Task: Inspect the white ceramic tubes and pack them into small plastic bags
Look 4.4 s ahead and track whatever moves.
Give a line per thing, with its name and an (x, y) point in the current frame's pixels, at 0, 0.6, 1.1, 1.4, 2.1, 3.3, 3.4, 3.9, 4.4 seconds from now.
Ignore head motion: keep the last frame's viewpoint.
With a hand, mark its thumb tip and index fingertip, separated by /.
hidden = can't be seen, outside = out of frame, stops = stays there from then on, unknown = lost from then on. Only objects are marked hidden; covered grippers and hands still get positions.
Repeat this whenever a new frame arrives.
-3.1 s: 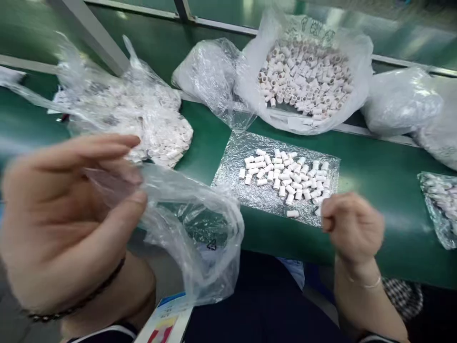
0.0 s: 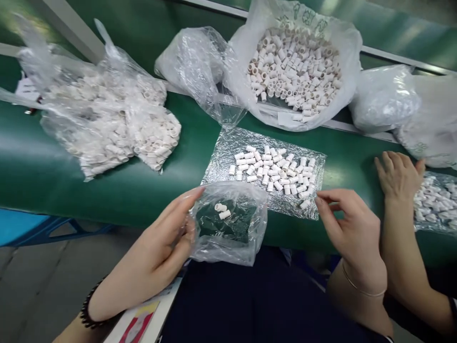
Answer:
small clear plastic bag: (228, 222) (229, 218) (239, 218) (243, 219) (240, 221) (244, 219) (249, 220) (243, 218) (243, 217)
bunch of white ceramic tubes: (223, 211) (234, 204) (233, 205) (232, 205) (230, 204) (234, 204) (234, 205) (233, 202) (234, 201)
bunch of white ceramic tubes: hidden hidden hidden hidden (301, 188) (309, 194) (311, 203) (225, 227) (226, 226)
left hand: (192, 229)/(204, 188) (197, 225)/(206, 184) (202, 225)/(215, 189) (206, 227)/(221, 189) (208, 230)/(217, 188) (212, 228)/(223, 188) (218, 231)/(232, 191) (207, 227)/(220, 187) (209, 226)/(223, 185)
right hand: (314, 209)/(310, 199) (298, 202)/(302, 195) (315, 196)/(309, 192) (335, 189)/(306, 184) (323, 202)/(321, 187) (332, 190)/(311, 180) (339, 206)/(313, 187) (293, 189)/(287, 181) (284, 193)/(280, 190)

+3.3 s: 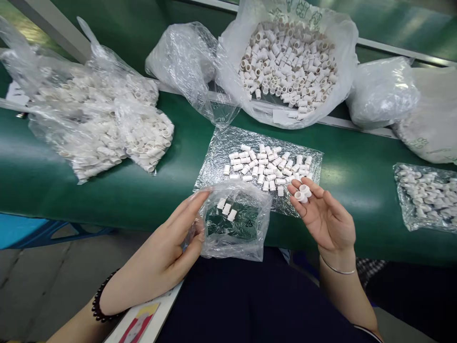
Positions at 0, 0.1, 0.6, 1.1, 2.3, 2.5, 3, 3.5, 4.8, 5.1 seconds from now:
small clear plastic bag: (234, 221) (240, 222) (233, 220) (233, 219) (238, 223) (230, 219) (217, 218) (221, 220) (222, 215) (222, 215)
bunch of white ceramic tubes: (303, 193) (302, 203) (215, 228) (216, 227) hidden hidden hidden hidden hidden hidden
bunch of white ceramic tubes: hidden hidden (281, 187) (281, 190) (236, 220) hidden hidden hidden hidden hidden
bunch of white ceramic tubes: hidden hidden hidden hidden hidden (269, 184) (267, 188) (290, 189) hidden hidden
left hand: (201, 230)/(212, 189) (208, 233)/(221, 192) (196, 229)/(208, 188) (199, 228)/(211, 187) (211, 234)/(226, 193) (194, 228)/(205, 190) (184, 224)/(191, 184) (186, 224)/(194, 185) (191, 223)/(198, 183) (191, 222)/(198, 183)
right hand: (326, 189)/(305, 179) (330, 207)/(304, 187) (287, 189)/(281, 180) (280, 192)/(276, 189) (248, 261)/(229, 202) (278, 212)/(269, 194) (268, 193)/(263, 190) (296, 180)/(284, 179) (299, 188)/(310, 168) (301, 187)/(308, 169)

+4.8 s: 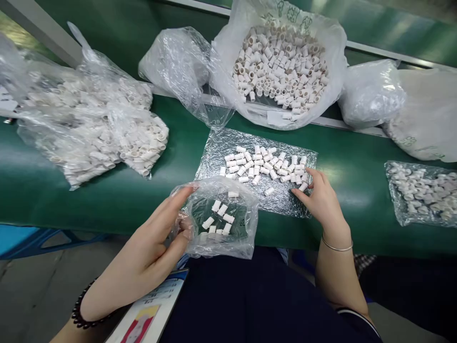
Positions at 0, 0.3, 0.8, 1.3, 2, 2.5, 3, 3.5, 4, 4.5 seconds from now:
small clear plastic bag: (218, 217) (218, 217) (219, 218) (220, 219) (217, 219) (219, 218) (219, 219) (234, 220) (225, 220) (216, 220)
bunch of white ceramic tubes: (304, 183) (305, 183) (311, 183) (311, 193) hidden hidden hidden hidden hidden hidden
bunch of white ceramic tubes: hidden hidden hidden hidden (297, 178) (299, 184) (303, 189) (285, 206) hidden hidden
left hand: (187, 226)/(193, 186) (187, 225)/(194, 186) (188, 226)/(195, 186) (188, 226)/(197, 187) (185, 226)/(190, 187) (187, 225)/(193, 186) (188, 225)/(195, 187) (204, 236)/(213, 190) unknown
right hand: (295, 188)/(305, 168) (296, 187)/(303, 169) (304, 186)/(306, 180) (338, 181)/(312, 174) (296, 183)/(293, 172) (293, 185)/(291, 181) (317, 183)/(304, 177) (320, 199)/(278, 185) (284, 181)/(280, 170) (283, 180)/(280, 174)

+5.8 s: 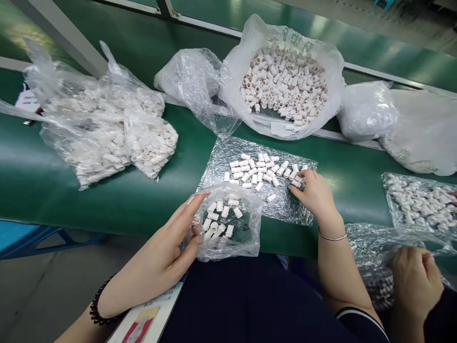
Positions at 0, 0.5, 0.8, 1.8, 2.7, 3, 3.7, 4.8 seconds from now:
small clear plastic bag: (228, 222) (228, 222) (227, 223) (223, 225) (228, 223) (227, 224) (232, 232) (232, 223)
bunch of white ceramic tubes: hidden (301, 169) (301, 169) (301, 168) (307, 188) (306, 189) (247, 217) hidden
bunch of white ceramic tubes: hidden hidden hidden hidden hidden (291, 175) (291, 175) (300, 190)
left hand: (199, 233)/(205, 192) (198, 233)/(202, 192) (198, 233)/(203, 193) (192, 236)/(198, 194) (200, 232)/(207, 192) (200, 234)/(206, 193) (208, 236)/(220, 197) (205, 233)/(215, 193)
right hand: (292, 184)/(298, 178) (294, 187)/(293, 181) (302, 182)/(296, 178) (305, 171)/(294, 163) (327, 178)/(301, 171) (307, 190)/(307, 176) (259, 229)/(242, 201) (317, 182)/(300, 177)

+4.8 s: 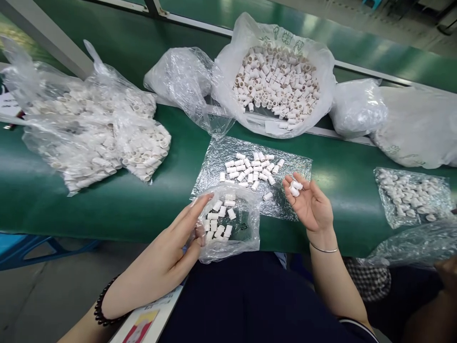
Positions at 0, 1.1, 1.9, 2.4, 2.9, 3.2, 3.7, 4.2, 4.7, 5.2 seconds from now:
bunch of white ceramic tubes: (277, 167) (275, 167) (309, 177) (304, 185) hidden hidden hidden hidden hidden hidden
bunch of white ceramic tubes: hidden hidden hidden hidden (268, 197) (268, 197) (266, 198) (284, 189) hidden hidden
left hand: (202, 234)/(210, 194) (198, 234)/(204, 194) (200, 229)/(207, 193) (204, 233)/(210, 192) (196, 235)/(202, 194) (191, 232)/(194, 191) (191, 225)/(196, 188) (197, 232)/(202, 191) (197, 236)/(199, 191) (196, 235)/(194, 191)
right hand: (312, 179)/(296, 175) (275, 174)/(273, 164) (314, 179)/(308, 175) (328, 179)/(305, 171) (274, 182)/(267, 179) (271, 185)/(268, 182) (269, 200)/(258, 198) (301, 180)/(281, 177) (251, 210)/(237, 196) (263, 182)/(259, 179)

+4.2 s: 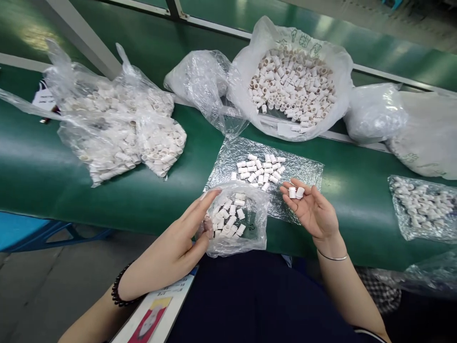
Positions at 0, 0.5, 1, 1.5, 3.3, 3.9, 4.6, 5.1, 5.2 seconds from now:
bunch of white ceramic tubes: hidden (277, 178) (274, 181) (300, 188) hidden hidden hidden hidden hidden
bunch of white ceramic tubes: hidden hidden hidden hidden hidden (278, 165) (278, 163) (304, 178) (304, 181)
right hand: (314, 184)/(294, 180) (266, 211)/(254, 196) (274, 184)/(270, 180) (310, 183)/(297, 179) (335, 171)/(306, 167) (282, 169)/(277, 161) (281, 166)/(275, 157) (315, 165)/(296, 160) (322, 165)/(294, 162)

